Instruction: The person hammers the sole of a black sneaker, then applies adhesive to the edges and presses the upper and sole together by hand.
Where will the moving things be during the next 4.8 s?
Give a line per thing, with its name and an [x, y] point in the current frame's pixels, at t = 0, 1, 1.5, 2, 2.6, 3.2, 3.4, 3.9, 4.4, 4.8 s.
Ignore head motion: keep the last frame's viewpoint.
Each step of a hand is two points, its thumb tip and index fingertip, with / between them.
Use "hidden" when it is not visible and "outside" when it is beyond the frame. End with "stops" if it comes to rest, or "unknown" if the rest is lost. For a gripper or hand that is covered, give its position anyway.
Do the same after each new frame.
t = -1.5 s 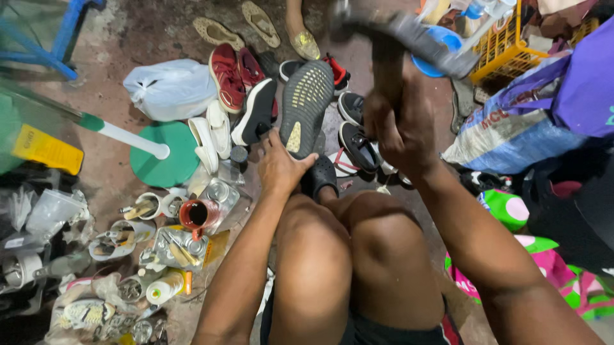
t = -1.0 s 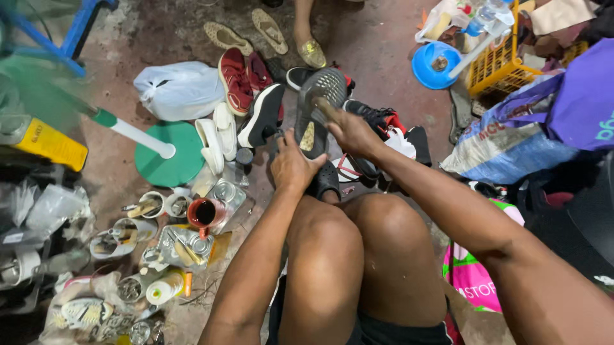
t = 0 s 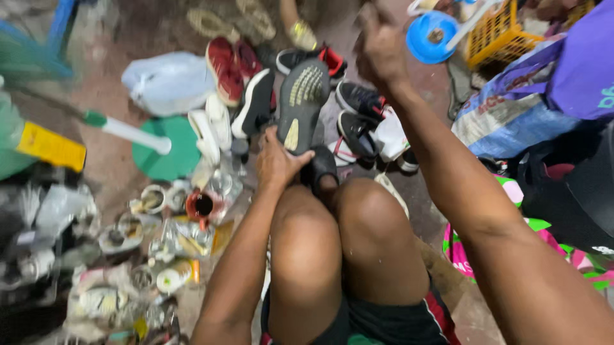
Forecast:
black sneaker with gray ribbed sole: [302, 105] [299, 109] [298, 107] [299, 100] [299, 106] [295, 110] [295, 112] [292, 117] [301, 113] [301, 103]
claw hammer with wooden handle: [369, 11] [331, 23] [301, 51] [329, 61] [346, 88] [342, 75] [372, 32] [357, 38] [397, 193] [390, 197]
left hand: [311, 158]/[271, 130] [310, 158]/[271, 132] [311, 154]/[273, 131] [308, 150]/[271, 122] [305, 151]/[269, 122] [304, 157]/[268, 131] [302, 163]/[267, 135] [302, 163]/[264, 136] [312, 147]/[266, 101] [322, 104]/[278, 73]
right hand: [357, 40]/[354, 49] [329, 38]/[332, 34] [306, 76]/[315, 82] [324, 93]/[328, 104] [342, 107]/[341, 108] [344, 85]/[344, 86] [377, 27]/[365, 47] [360, 50]/[354, 73] [404, 202]/[401, 212] [388, 207]/[381, 215]

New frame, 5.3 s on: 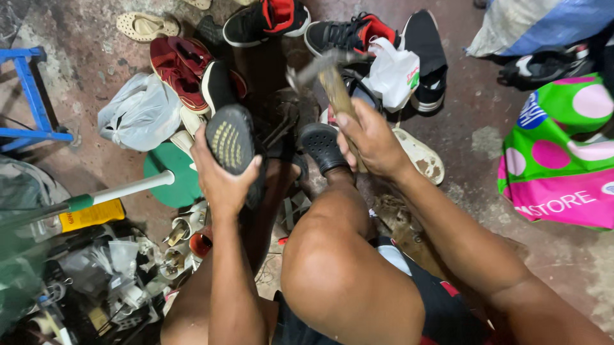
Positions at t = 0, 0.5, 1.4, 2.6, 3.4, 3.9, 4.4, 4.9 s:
black sneaker with gray ribbed sole: [235, 149] [238, 158] [238, 158] [266, 183] [275, 170] [273, 172] [271, 170] [268, 167]
claw hammer with wooden handle: [336, 91] [287, 113] [308, 114] [299, 129] [320, 116] [319, 109] [336, 134] [331, 90]
left hand: [260, 158]/[200, 122] [263, 173]/[203, 133] [265, 177]/[202, 139] [295, 195]/[231, 159] [300, 188]/[239, 154] [301, 189]/[241, 153] [298, 184]/[237, 150] [298, 183]/[236, 148]
right hand: [340, 117]/[333, 118] [291, 138]/[294, 128] [301, 143]/[310, 119] [310, 152]/[315, 142] [328, 145]/[341, 129] [328, 143]/[341, 135] [338, 152]/[340, 155] [339, 131]/[341, 127]

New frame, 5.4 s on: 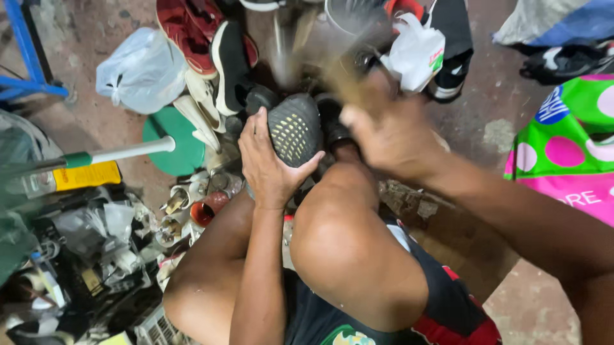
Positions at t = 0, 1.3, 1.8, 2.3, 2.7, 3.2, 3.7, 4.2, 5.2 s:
black sneaker with gray ribbed sole: [294, 132] [281, 73] [281, 72] [263, 30] [279, 49] [273, 36] [270, 42] [261, 40] [258, 35]
claw hammer with wooden handle: [345, 77] outside outside outside outside outside outside outside [279, 11]
left hand: [318, 153]/[259, 110] [314, 94]/[243, 41] [321, 81]/[233, 23] [298, 86]/[226, 48] [298, 99]/[237, 76] [299, 101]/[240, 73] [298, 94]/[238, 69] [286, 83]/[216, 63] [287, 82]/[223, 71]
right hand: [341, 108]/[344, 82] [382, 33]/[379, 29] [302, 6]/outside [356, 30]/[363, 24] outside outside [293, 40]/[303, 27] [347, 7]/[352, 6] [293, 59]/[295, 42]

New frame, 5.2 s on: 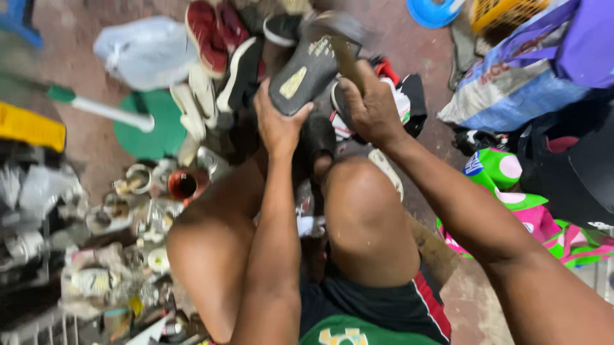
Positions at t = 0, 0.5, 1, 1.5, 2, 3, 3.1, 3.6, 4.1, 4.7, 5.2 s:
black sneaker with gray ribbed sole: [307, 72] [312, 76] [316, 69] [314, 63] [317, 65] [321, 59] [313, 61] [315, 62] [320, 60] [322, 57] [326, 55]
claw hammer with wooden handle: [345, 58] [319, 46] [354, 61] [331, 89] [325, 98] [306, 89] [299, 84] [317, 107] [323, 97] [298, 92] [296, 76]
left hand: [311, 112]/[267, 84] [312, 112]/[271, 81] [309, 107]/[263, 77] [305, 107]/[263, 78] [312, 108]/[267, 78] [308, 104]/[265, 83] [310, 100]/[264, 77] [310, 104]/[267, 78] [312, 107]/[281, 88] [308, 102]/[297, 95] [313, 87]/[285, 99]
right hand: [342, 89]/[343, 80] [332, 72]/[338, 75] [353, 82]/[353, 71] [335, 106]/[340, 104] [334, 113]/[342, 106] [309, 96]/[311, 85] [309, 95]/[324, 93] [322, 116]/[319, 102] [327, 115]/[340, 108] [303, 107]/[316, 95] [303, 81]/[315, 77]

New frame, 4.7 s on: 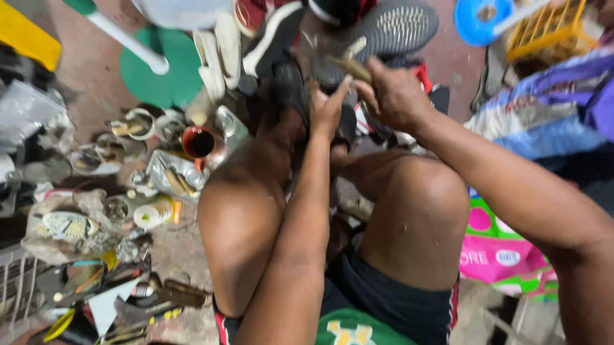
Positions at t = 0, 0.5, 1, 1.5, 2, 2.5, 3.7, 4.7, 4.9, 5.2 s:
black sneaker with gray ribbed sole: [376, 40] [380, 40] [372, 44] [365, 36] [369, 45] [378, 44] [370, 45] [333, 62] [331, 67] [359, 55]
claw hammer with wooden handle: [353, 68] [358, 51] [291, 103] [280, 112] [286, 108] [306, 88] [373, 64] [382, 192] [371, 191] [371, 202]
left hand: [349, 82]/[335, 73] [359, 69]/[321, 73] [365, 70]/[330, 70] [366, 71]/[338, 68] [368, 70]/[344, 67] [368, 72]/[350, 69] [357, 88]/[342, 100] [288, 79]/[301, 81] [284, 86]/[291, 86] [310, 62]/[313, 58]
right hand: [355, 85]/[368, 77] [365, 57]/[375, 57] [329, 114]/[305, 87] [324, 131]/[300, 95] [318, 139]/[304, 91] [340, 104]/[331, 75] [384, 95]/[390, 79] [382, 206]/[385, 203] [373, 202]/[376, 198] [359, 201]/[361, 205]

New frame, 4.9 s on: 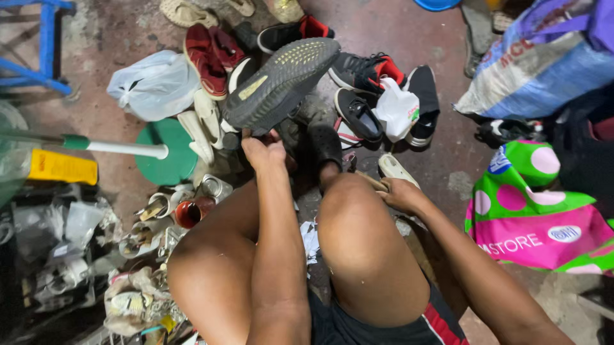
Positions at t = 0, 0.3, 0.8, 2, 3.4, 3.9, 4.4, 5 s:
black sneaker with gray ribbed sole: [280, 84] [290, 67] [369, 27] [302, 236] [284, 253] [284, 266] [288, 250] [295, 246]
claw hammer with wooden handle: [372, 182] [382, 191] [375, 164] [458, 260] [404, 316] [418, 258] [465, 288] [404, 251]
left hand: [246, 121]/[252, 117] [245, 96]/[250, 90] [363, 12]/outside [305, 242]/[283, 187] [313, 273]/[292, 224] [299, 276]/[281, 229] [292, 247]/[271, 210] [299, 239]/[284, 208]
right hand: [377, 193]/[381, 187] [367, 195]/[375, 197] [380, 169]/[381, 176] [444, 275]/[443, 248] [359, 310]/[385, 284] [410, 262]/[415, 238] [440, 311]/[442, 270] [390, 274]/[382, 257]

